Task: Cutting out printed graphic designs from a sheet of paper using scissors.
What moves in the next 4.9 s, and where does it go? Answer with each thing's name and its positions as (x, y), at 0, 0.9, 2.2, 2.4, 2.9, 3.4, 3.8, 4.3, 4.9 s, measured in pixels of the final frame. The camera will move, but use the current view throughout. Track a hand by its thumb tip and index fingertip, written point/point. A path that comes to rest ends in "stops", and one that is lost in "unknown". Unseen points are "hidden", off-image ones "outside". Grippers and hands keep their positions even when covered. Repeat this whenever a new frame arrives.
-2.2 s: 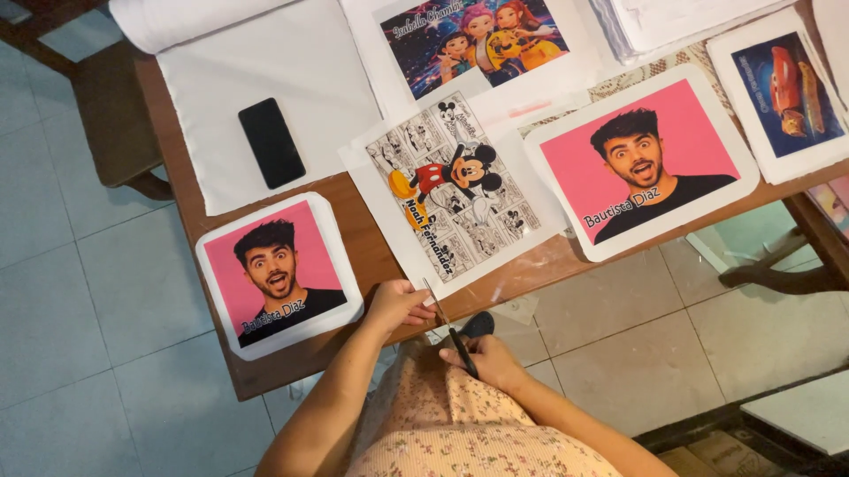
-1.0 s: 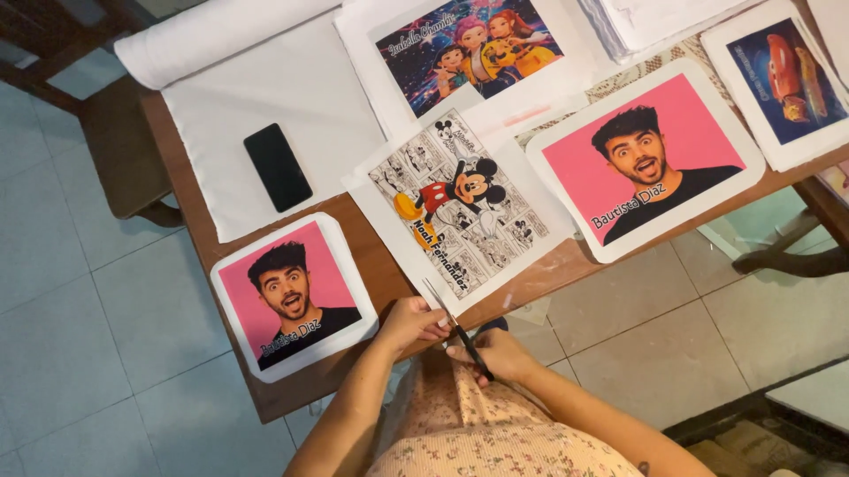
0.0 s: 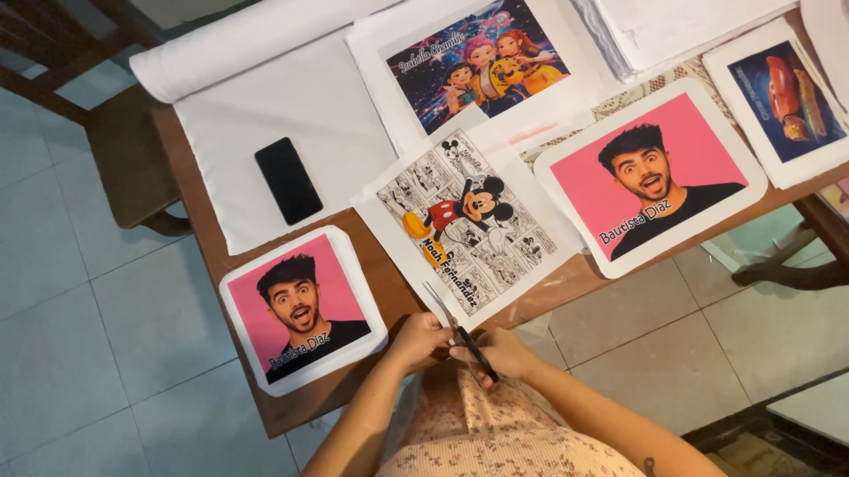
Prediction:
black-handled scissors: (456, 326) (446, 311) (432, 296) (428, 291) (421, 286) (413, 280) (408, 277) (399, 269) (389, 263)
left hand: (460, 332)/(457, 331) (458, 333)/(456, 330) (454, 340)/(454, 338) (456, 338)/(456, 339) (457, 337)/(456, 339) (457, 337)/(454, 337) (457, 337)/(448, 336) (455, 339)/(445, 334) (455, 340)/(446, 348)
right hand: (449, 359)/(475, 369) (455, 342)/(463, 355) (438, 329)/(446, 343) (434, 321)/(445, 334) (422, 316)/(442, 327) (406, 308)/(433, 318) (404, 304)/(430, 314) (397, 297)/(421, 305) (382, 287)/(416, 303)

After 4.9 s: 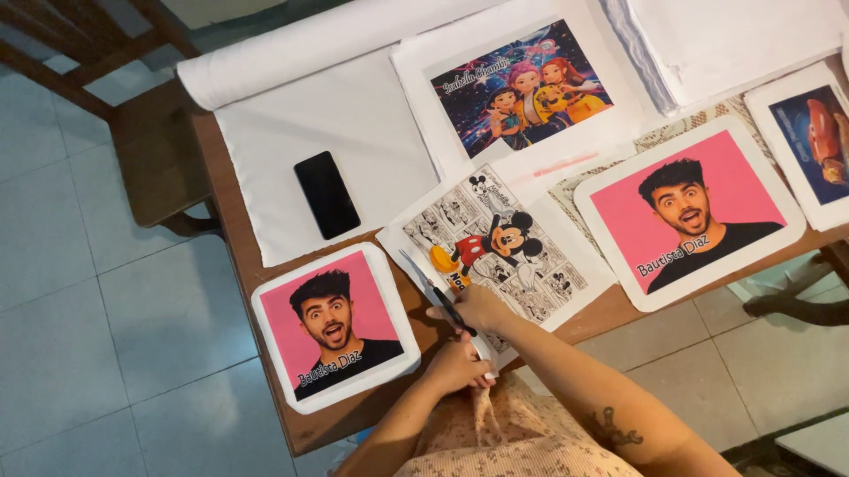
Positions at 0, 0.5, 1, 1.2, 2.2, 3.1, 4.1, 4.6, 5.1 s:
black-handled scissors: (431, 286) (424, 280) (416, 273) (413, 269) (398, 259) (397, 242) (551, 292) (495, 289) (490, 289)
Mickey Mouse comic print sheet: (494, 252) (492, 253) (491, 254) (490, 255) (488, 258) (486, 257) (488, 291) (504, 295) (514, 319)
left hand: (492, 366)/(483, 374) (494, 368)/(480, 377) (494, 369)/(483, 379) (493, 368)/(469, 371) (490, 369)/(482, 380) (484, 376)/(471, 386) (459, 327)/(434, 304) (461, 294)/(456, 288) (469, 325)/(464, 309)
right hand: (424, 310)/(457, 328) (416, 303)/(444, 319) (408, 297)/(435, 308) (407, 291)/(433, 307) (394, 283)/(424, 298) (395, 268)/(416, 277) (573, 329)/(577, 297) (523, 304)/(509, 273) (532, 273)/(522, 273)

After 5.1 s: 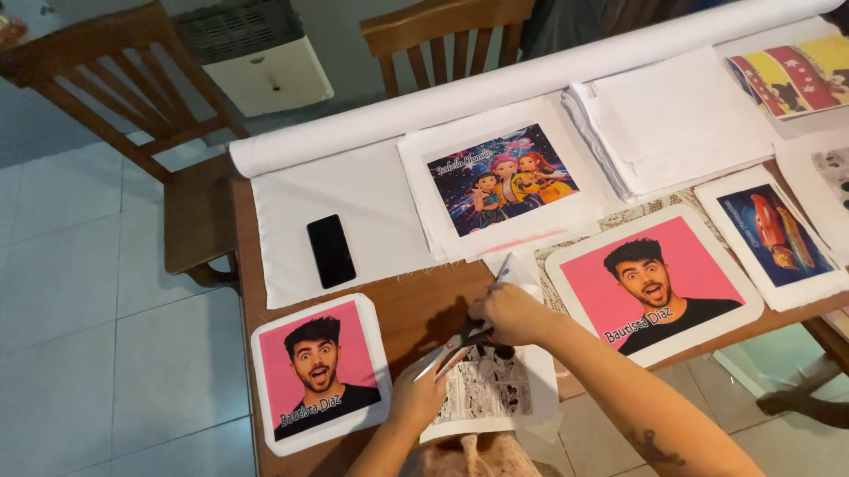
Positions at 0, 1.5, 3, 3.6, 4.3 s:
black-handled scissors: (462, 339) (598, 379) (509, 446) stops
Mickey Mouse comic print sheet: (484, 371) (512, 306) stops
left hand: (444, 377)/(441, 360) (447, 362)/(434, 347) (490, 410)/(487, 416) stops
right hand: (499, 327)/(490, 326) (585, 405)/(595, 410) (503, 476)/outside stops

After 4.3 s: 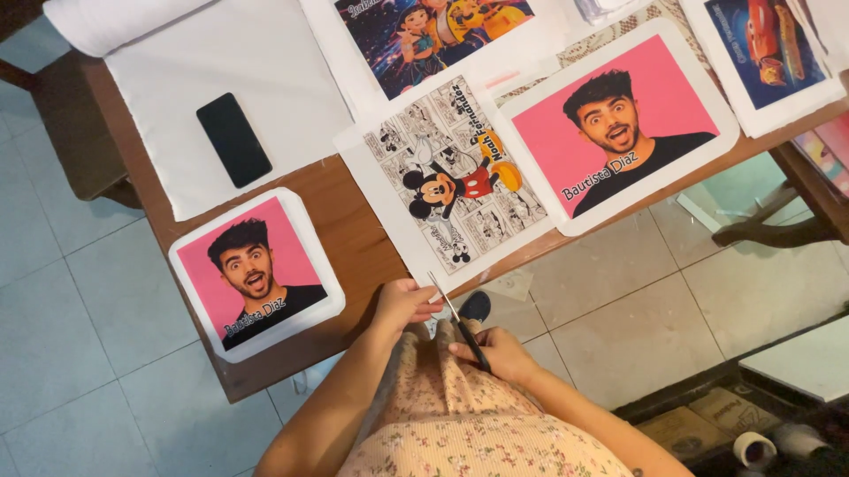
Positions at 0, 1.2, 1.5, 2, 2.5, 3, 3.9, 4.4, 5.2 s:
black-handled scissors: (456, 318) (450, 310) (447, 305) (443, 300) (441, 296) (435, 290) (424, 276) (418, 268) (409, 256)
Mickey Mouse comic print sheet: (454, 175) (455, 180) (455, 182) (454, 186) (456, 188) (455, 190) stops
left hand: (438, 288)/(433, 292) (441, 297)/(437, 296) (443, 299)/(439, 298) (441, 304)/(440, 301) (443, 310)/(439, 308) (438, 309)/(436, 308) (438, 315)/(438, 306) (440, 314)/(436, 308) (442, 320)/(441, 318)
right hand: (448, 350)/(472, 364) (439, 340)/(465, 355) (433, 334)/(461, 348) (435, 332)/(456, 342) (435, 329)/(453, 337) (438, 323)/(449, 333) (423, 310)/(439, 320) (424, 303)/(432, 313) (400, 286)/(424, 298)

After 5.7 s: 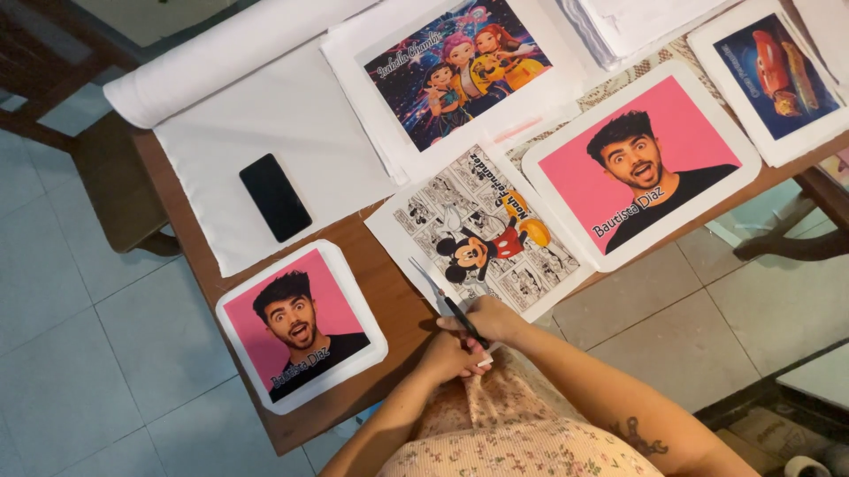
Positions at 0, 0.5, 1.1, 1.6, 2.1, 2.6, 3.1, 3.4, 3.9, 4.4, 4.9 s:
black-handled scissors: (442, 294) (436, 290) (427, 282) (420, 273) (413, 268) (405, 262) (399, 259) (393, 254) (385, 249) (377, 244) (428, 226)
Mickey Mouse comic print sheet: (486, 238) (484, 238) (482, 237) (481, 239) (479, 239) (477, 239) (473, 241) (471, 241) (468, 241) (466, 241) (466, 248)
white paper strip: hidden hidden hidden hidden hidden (439, 310) (434, 308) (433, 307) (431, 304) (426, 301) (413, 312)
left hand: (487, 356)/(482, 356) (486, 357)/(474, 351) (486, 358)/(476, 354) (484, 358)/(484, 357) (482, 360)/(485, 360) (480, 359)/(482, 359) (483, 361)/(472, 365) (481, 360)/(462, 364) (488, 362)/(461, 363) (487, 365)/(472, 369) (424, 400)/(423, 400)
right hand: (435, 327)/(461, 338) (430, 323)/(455, 332) (422, 312)/(447, 321) (414, 302)/(440, 313) (407, 297)/(432, 307) (399, 292)/(424, 300) (392, 284)/(414, 292) (388, 279)/(412, 289) (376, 273)/(408, 286) (373, 269)/(401, 279) (432, 225)/(449, 234)

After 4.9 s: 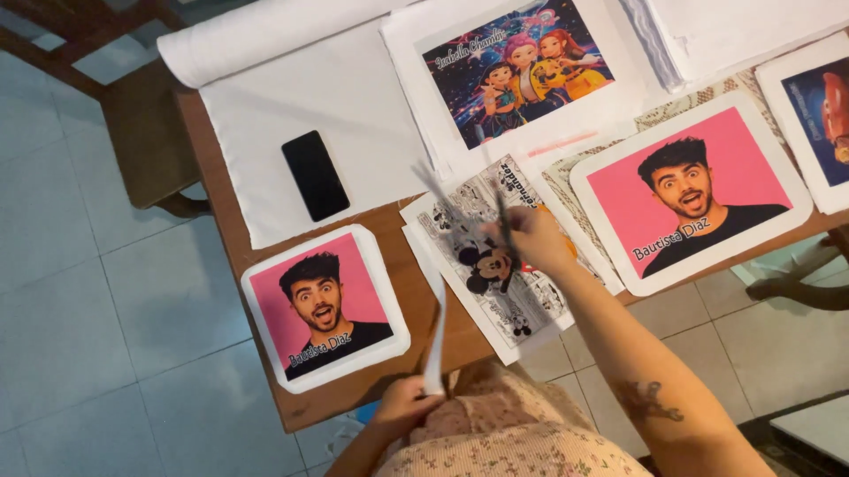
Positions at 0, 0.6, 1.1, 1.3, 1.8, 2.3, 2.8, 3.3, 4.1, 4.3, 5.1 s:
black-handled scissors: (475, 228) (545, 279) (504, 236) (450, 229) (472, 191) (551, 204) (681, 282) (529, 224) outside outside (796, 165)
Mickey Mouse comic print sheet: (511, 256) (516, 259) (501, 281) (501, 281) (463, 285) (477, 285) (474, 283) (470, 290) (679, 259) (747, 196) (689, 194)
left hand: (441, 402)/(439, 401) (444, 390)/(443, 376) (462, 343)/(445, 327) (456, 336)/(453, 336) (392, 317)/(373, 296) (420, 312)/(419, 282) (465, 371)/(480, 359) (441, 373)/(454, 355) (575, 272)/(579, 251) (623, 220)/(630, 192) (635, 256)/(628, 242)
right hand: (481, 228)/(494, 239) (564, 316)/(577, 282) (532, 264)/(531, 234) (491, 242)/(481, 219) (513, 216)/(508, 199) (571, 233)/(577, 209) (646, 294)/(662, 296) (557, 246)/(563, 229) (822, 201)/(839, 205) outside (804, 199)/(808, 191)

